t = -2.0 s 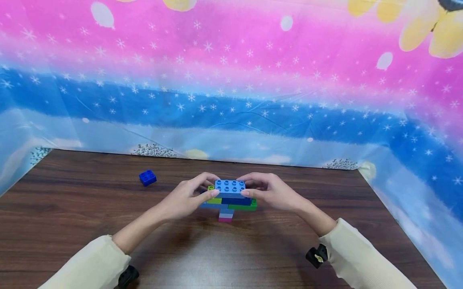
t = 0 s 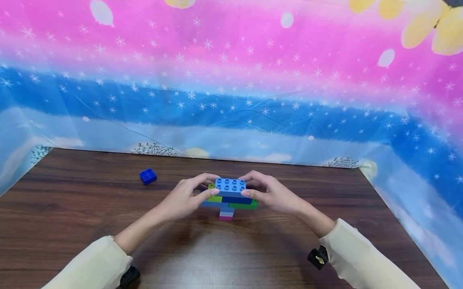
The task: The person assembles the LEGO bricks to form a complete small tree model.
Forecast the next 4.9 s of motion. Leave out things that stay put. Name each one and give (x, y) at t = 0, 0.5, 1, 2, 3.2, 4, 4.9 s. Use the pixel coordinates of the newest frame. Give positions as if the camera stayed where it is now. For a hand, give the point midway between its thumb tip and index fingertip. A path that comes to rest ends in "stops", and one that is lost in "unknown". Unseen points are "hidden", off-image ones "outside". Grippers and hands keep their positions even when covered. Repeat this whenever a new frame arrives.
small dark blue square brick: (148, 177) (148, 177) (148, 177) (148, 176) (213, 172) (233, 182) (234, 183)
left hand: (216, 183) (216, 182) (216, 183) (149, 166) (209, 169) (228, 180) (228, 182)

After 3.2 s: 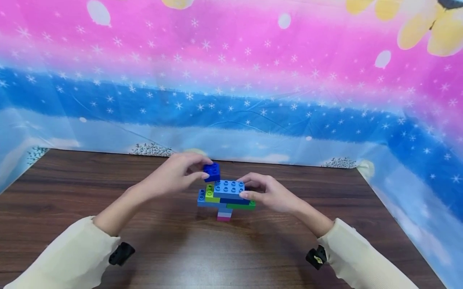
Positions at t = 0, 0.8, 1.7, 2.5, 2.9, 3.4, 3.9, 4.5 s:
small dark blue square brick: (211, 173) (230, 183) (232, 183) (232, 183) (232, 183) (231, 184) (231, 183) (232, 172)
left hand: (206, 169) (226, 180) (226, 182) (228, 182) (229, 182) (225, 180) (208, 191) (205, 191)

